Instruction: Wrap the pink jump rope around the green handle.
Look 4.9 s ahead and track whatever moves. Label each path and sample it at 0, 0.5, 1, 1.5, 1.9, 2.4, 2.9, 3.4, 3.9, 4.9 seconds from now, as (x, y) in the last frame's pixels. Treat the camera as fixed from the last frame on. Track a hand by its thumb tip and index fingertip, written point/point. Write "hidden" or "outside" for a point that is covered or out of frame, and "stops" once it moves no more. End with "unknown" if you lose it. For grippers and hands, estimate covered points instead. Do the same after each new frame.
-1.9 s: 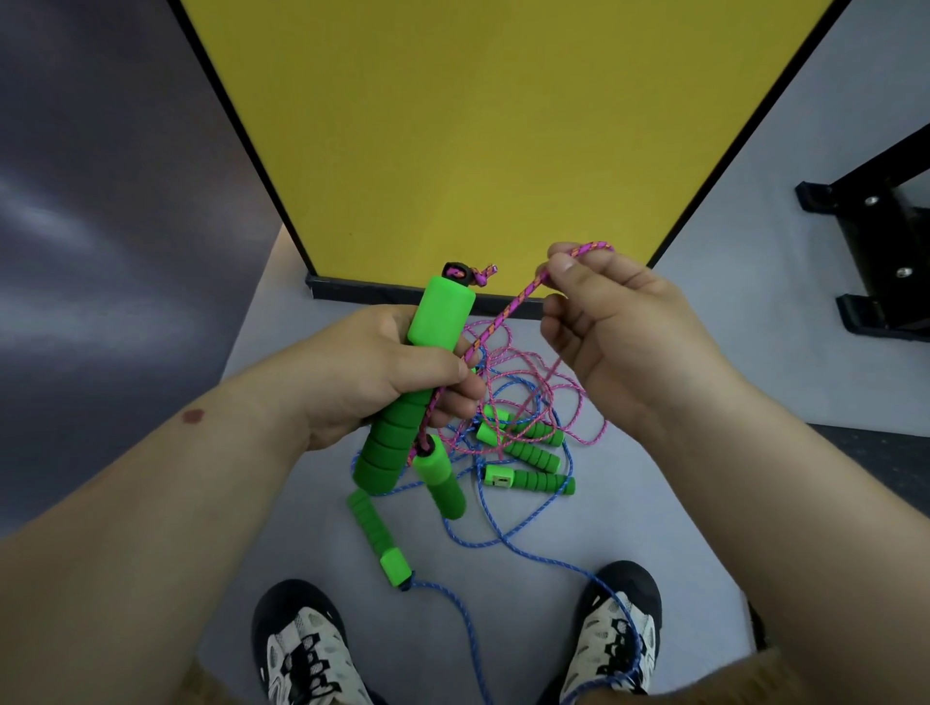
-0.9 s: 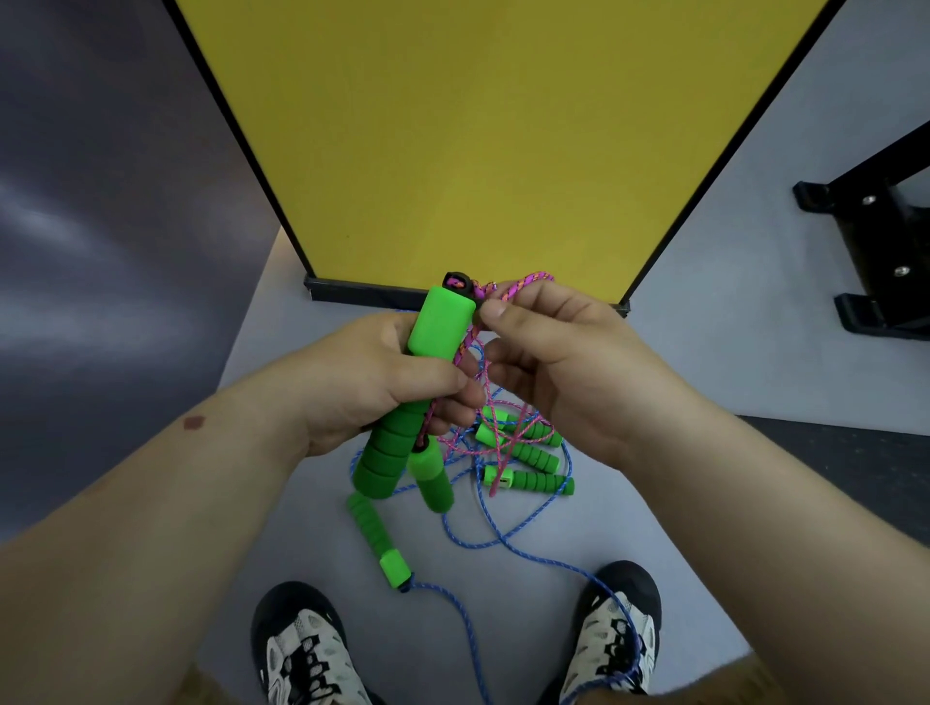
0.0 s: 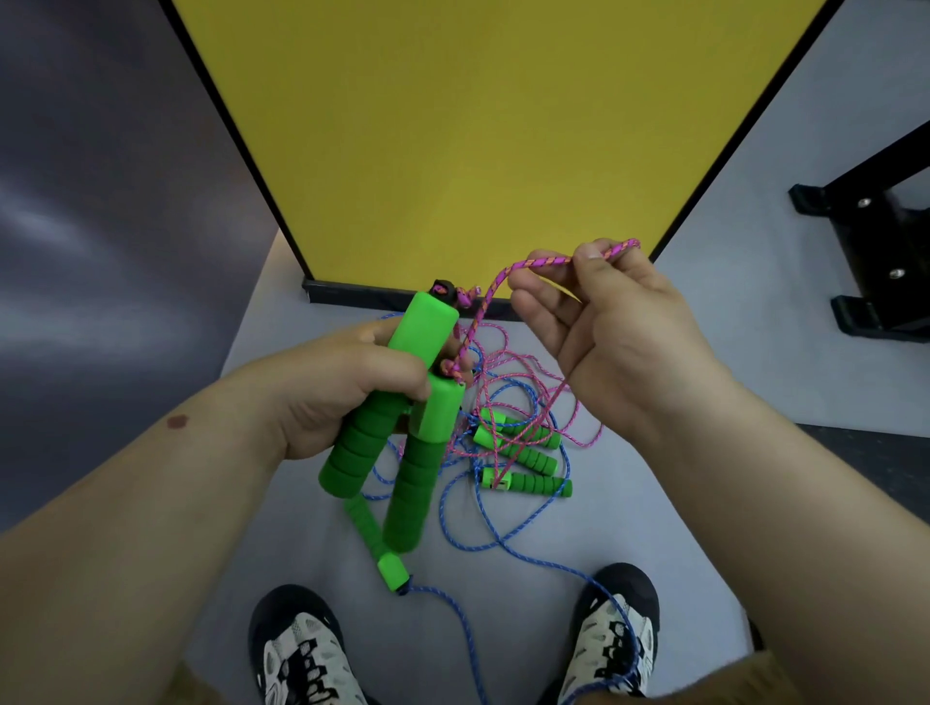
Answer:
pink jump rope with green handles: (413, 400) (417, 404) (444, 372) (470, 370) (457, 358) (451, 356) (468, 367) (471, 360) (473, 349) (442, 324)
left hand: (430, 396)/(466, 364) (437, 406)/(477, 371) (441, 405)/(459, 363) (453, 399)/(486, 315) (458, 395)/(442, 330) (418, 377)/(420, 330) (457, 385)/(448, 338) (471, 391)/(455, 338) (450, 378)/(441, 326) (394, 360)/(401, 314)
right hand: (581, 246)/(582, 252) (611, 239)/(613, 242) (525, 314)/(540, 323) (478, 318)/(461, 318) (508, 295)/(499, 309) (524, 320)/(502, 278) (473, 324)/(484, 332) (498, 292)/(493, 329) (512, 275)/(500, 316) (467, 405)/(502, 415)

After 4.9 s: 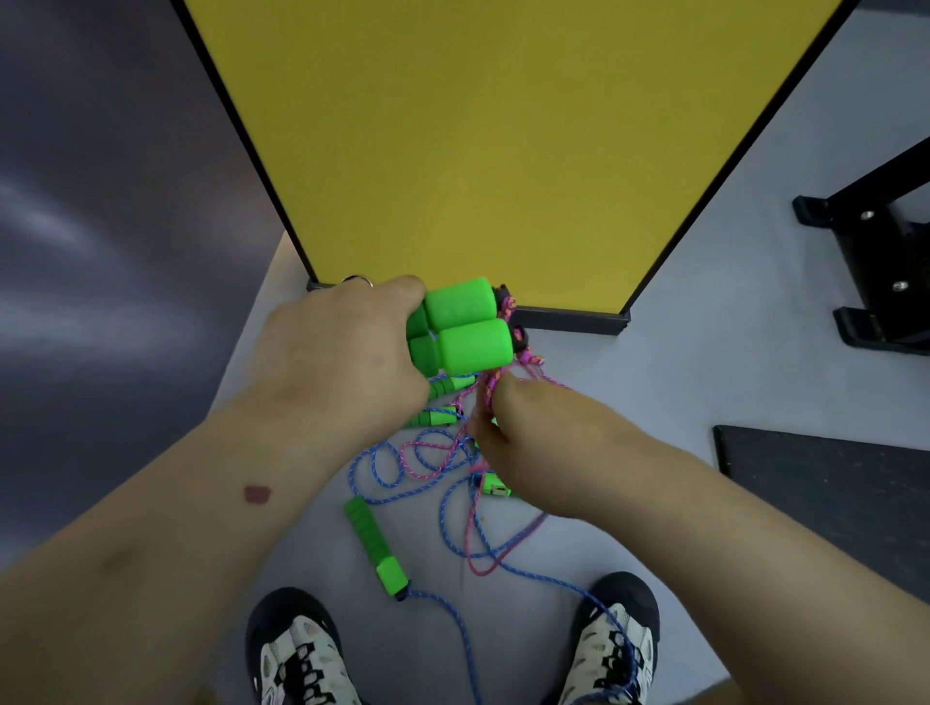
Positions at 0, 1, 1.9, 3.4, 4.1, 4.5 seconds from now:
pink jump rope with green handles: (448, 329) (477, 344) (464, 335) (483, 387) (429, 324) (455, 352)
left hand: (399, 363)/(407, 317) (450, 382)/(455, 312) (437, 374)/(422, 328) (437, 424)/(449, 378) (379, 362)/(381, 321) (413, 380)/(411, 342)
right hand: (471, 409)/(506, 420) (523, 272)/(514, 296) (544, 369)/(525, 369) (498, 299)/(523, 358) (485, 379)/(505, 406) (506, 327)/(486, 322)

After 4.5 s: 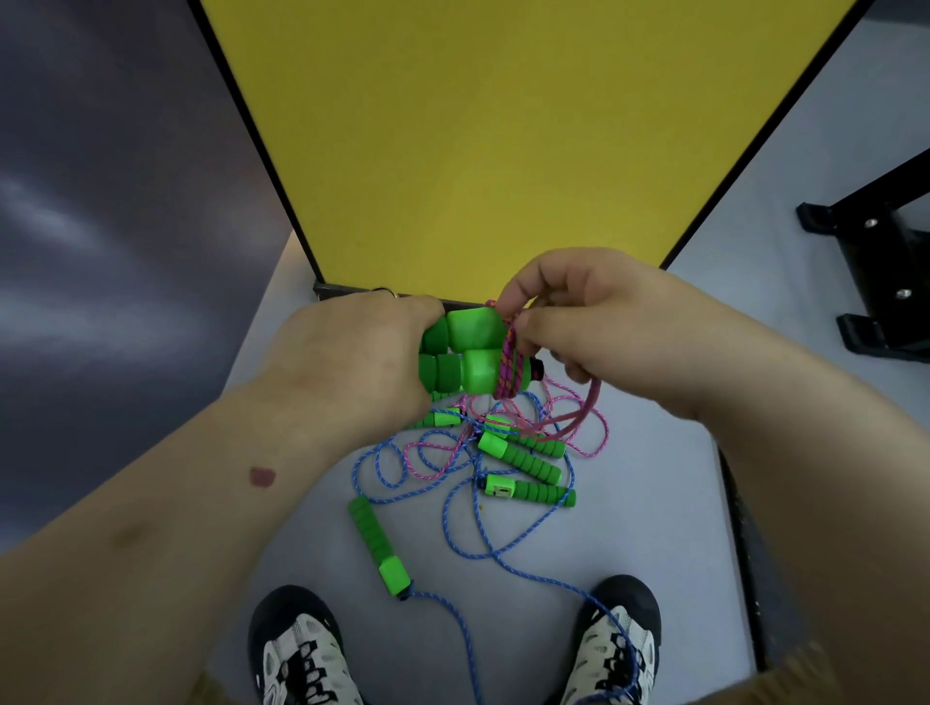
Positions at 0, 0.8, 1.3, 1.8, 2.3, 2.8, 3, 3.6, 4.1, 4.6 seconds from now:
pink jump rope with green handles: (465, 350) (483, 331) (466, 302) (485, 331) (507, 337) (476, 293) (463, 290) (467, 323) (496, 338) (503, 355)
left hand: (423, 378)/(422, 341) (434, 361)/(442, 309) (407, 338)/(417, 288) (424, 351)/(433, 316) (452, 359)/(448, 319) (413, 331)/(416, 285) (392, 329)/(398, 285) (411, 344)/(414, 313) (430, 363)/(434, 319) (438, 377)/(429, 341)
right hand: (516, 326)/(497, 321) (531, 363)/(526, 371) (495, 373)/(515, 415) (531, 294)/(496, 296) (489, 254)/(519, 271) (499, 336)/(504, 373) (482, 353)/(493, 396) (469, 324)/(500, 314) (461, 247)/(478, 243) (445, 208)/(478, 234)

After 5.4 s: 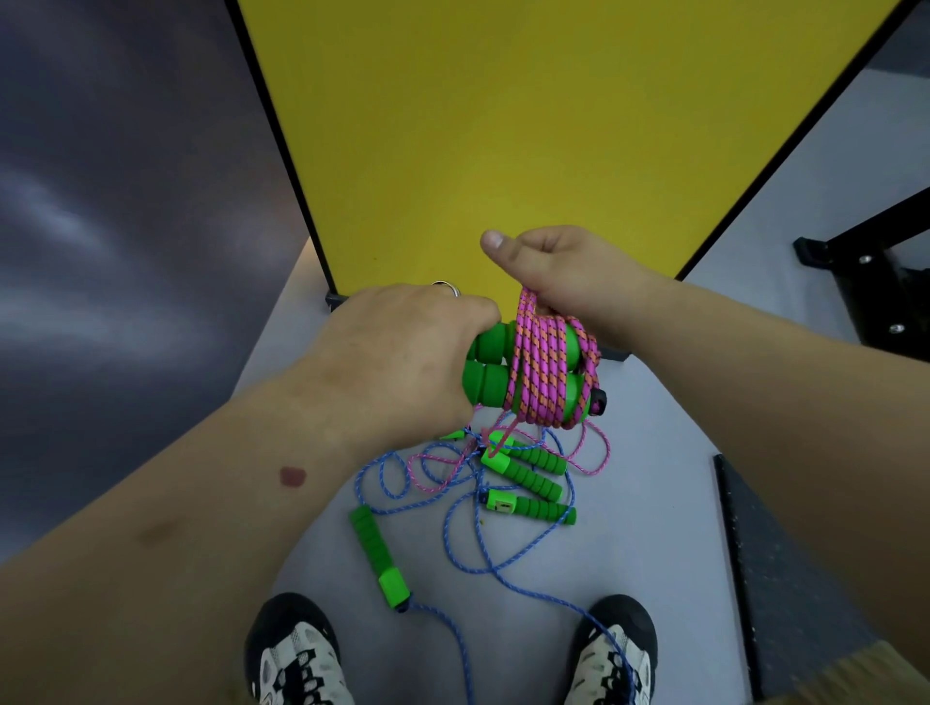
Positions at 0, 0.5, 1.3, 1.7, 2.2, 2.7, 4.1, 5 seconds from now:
pink jump rope with green handles: (529, 369) (515, 347) (475, 307) (509, 355) (519, 347) (528, 303) (524, 347) (489, 289)
left hand: (463, 389)/(463, 351) (447, 366)/(457, 328) (414, 340)/(412, 314) (452, 363)/(452, 330) (428, 382)/(453, 327) (432, 330)/(449, 286) (447, 358)/(459, 316) (453, 345)/(418, 276)
right hand: (481, 230)/(543, 273) (495, 305)/(509, 344) (463, 367)/(498, 399) (473, 287)/(503, 301) (492, 267)/(518, 270) (556, 354)/(555, 364) (486, 276)/(514, 285) (470, 355)/(477, 383)

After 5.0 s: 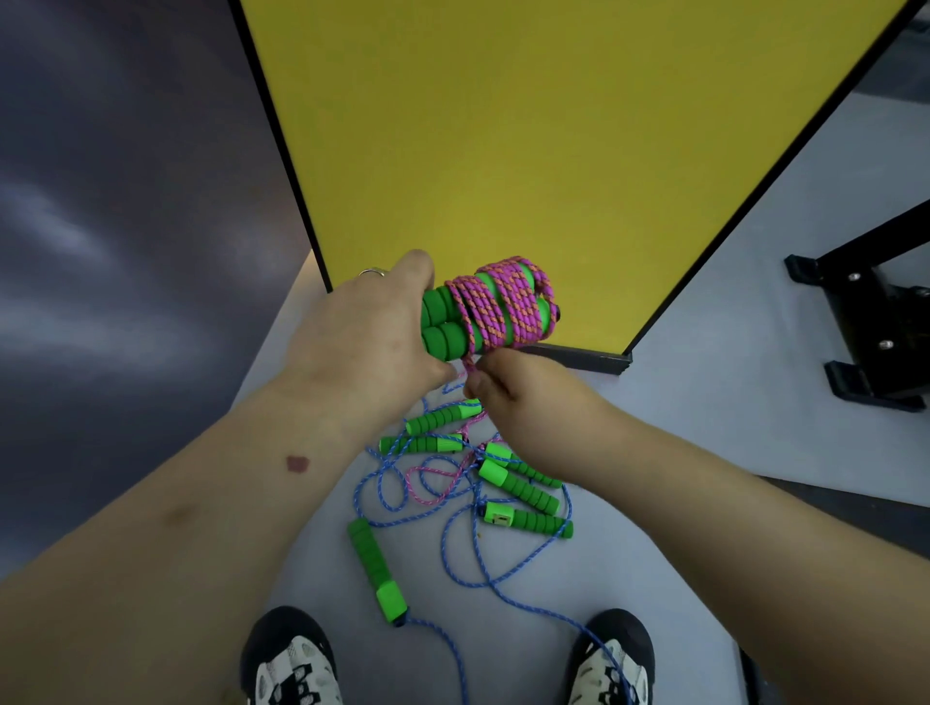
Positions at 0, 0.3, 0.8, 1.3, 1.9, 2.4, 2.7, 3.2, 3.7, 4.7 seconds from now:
pink jump rope with green handles: (488, 308) (458, 339) (478, 366) (495, 387) (482, 359) (470, 329) (467, 333) (470, 313) (492, 314) (466, 354)
left hand: (453, 361)/(420, 295) (467, 386)/(464, 310) (493, 331)/(476, 233) (487, 363)/(509, 309) (482, 305)/(496, 306) (455, 301)/(480, 272) (456, 304)/(465, 273) (456, 302)/(461, 272) (473, 310)/(475, 273) (511, 346)/(500, 296)
right hand: (469, 371)/(476, 398) (461, 381)/(472, 376) (498, 334)/(496, 327) (490, 300)/(490, 297) (491, 300)/(502, 289) (482, 329)/(473, 317) (480, 311)/(465, 317) (493, 312)/(479, 312) (490, 304)/(472, 318) (507, 290)/(503, 295)

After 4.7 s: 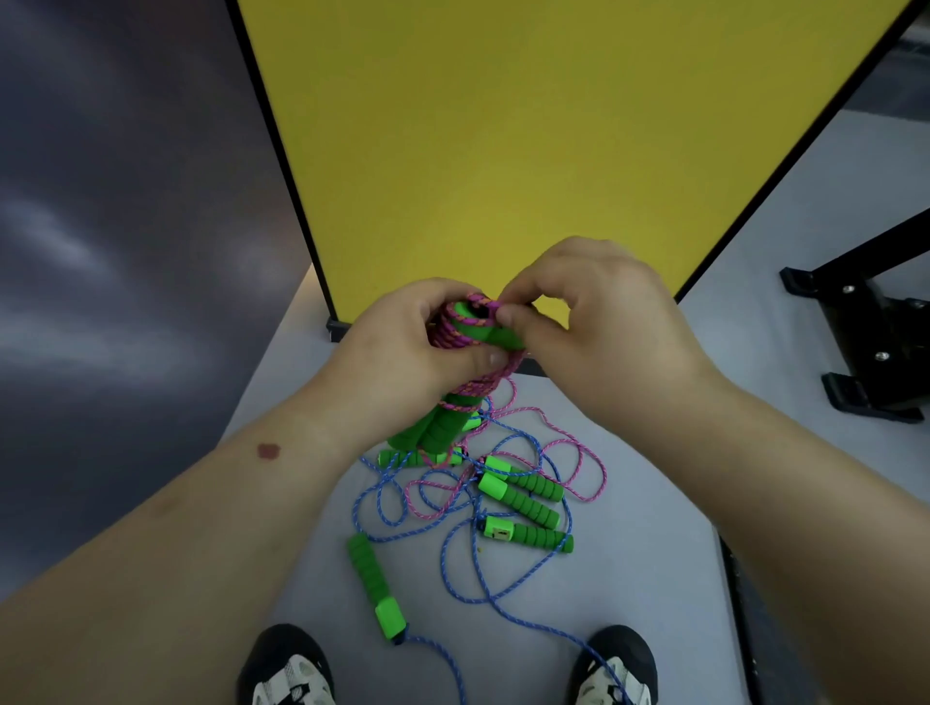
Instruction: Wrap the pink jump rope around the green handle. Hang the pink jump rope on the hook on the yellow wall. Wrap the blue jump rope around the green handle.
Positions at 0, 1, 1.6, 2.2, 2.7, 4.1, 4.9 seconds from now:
pink jump rope with green handles: (465, 371) (537, 270) hidden hidden hidden hidden hidden
left hand: (509, 363)/(498, 313) (512, 176)/(532, 157) unknown
right hand: (505, 308)/(501, 313) (578, 172)/(566, 143) unknown

